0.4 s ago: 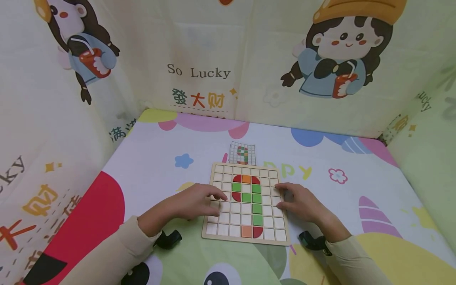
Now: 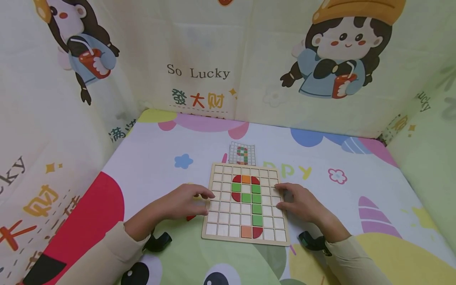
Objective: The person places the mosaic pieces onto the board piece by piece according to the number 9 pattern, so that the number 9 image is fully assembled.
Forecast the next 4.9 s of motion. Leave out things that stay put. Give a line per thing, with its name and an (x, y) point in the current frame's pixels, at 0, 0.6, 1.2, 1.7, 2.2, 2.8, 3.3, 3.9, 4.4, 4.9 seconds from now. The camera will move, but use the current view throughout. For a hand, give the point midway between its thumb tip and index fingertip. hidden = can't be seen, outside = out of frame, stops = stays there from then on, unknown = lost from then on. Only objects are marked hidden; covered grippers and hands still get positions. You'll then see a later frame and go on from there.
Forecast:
red quarter-circle mosaic piece: (190, 218) (190, 218) (190, 218) (190, 218) (190, 218) (190, 218) (192, 213) (195, 211) stops
left hand: (210, 207) (200, 207) (195, 213) (192, 213) (191, 214) (191, 214) (192, 216) (195, 213) stops

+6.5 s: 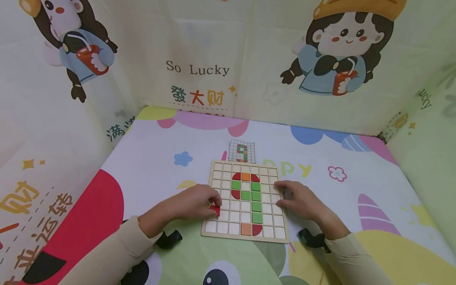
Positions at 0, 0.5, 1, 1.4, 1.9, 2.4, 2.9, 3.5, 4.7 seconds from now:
red quarter-circle mosaic piece: (216, 211) (222, 215) (227, 221) (231, 224) (232, 224) (233, 225) (234, 226) (234, 228) hidden
left hand: (217, 215) (223, 220) (229, 225) (232, 228) (234, 229) (234, 227) (235, 229) (235, 231) unknown

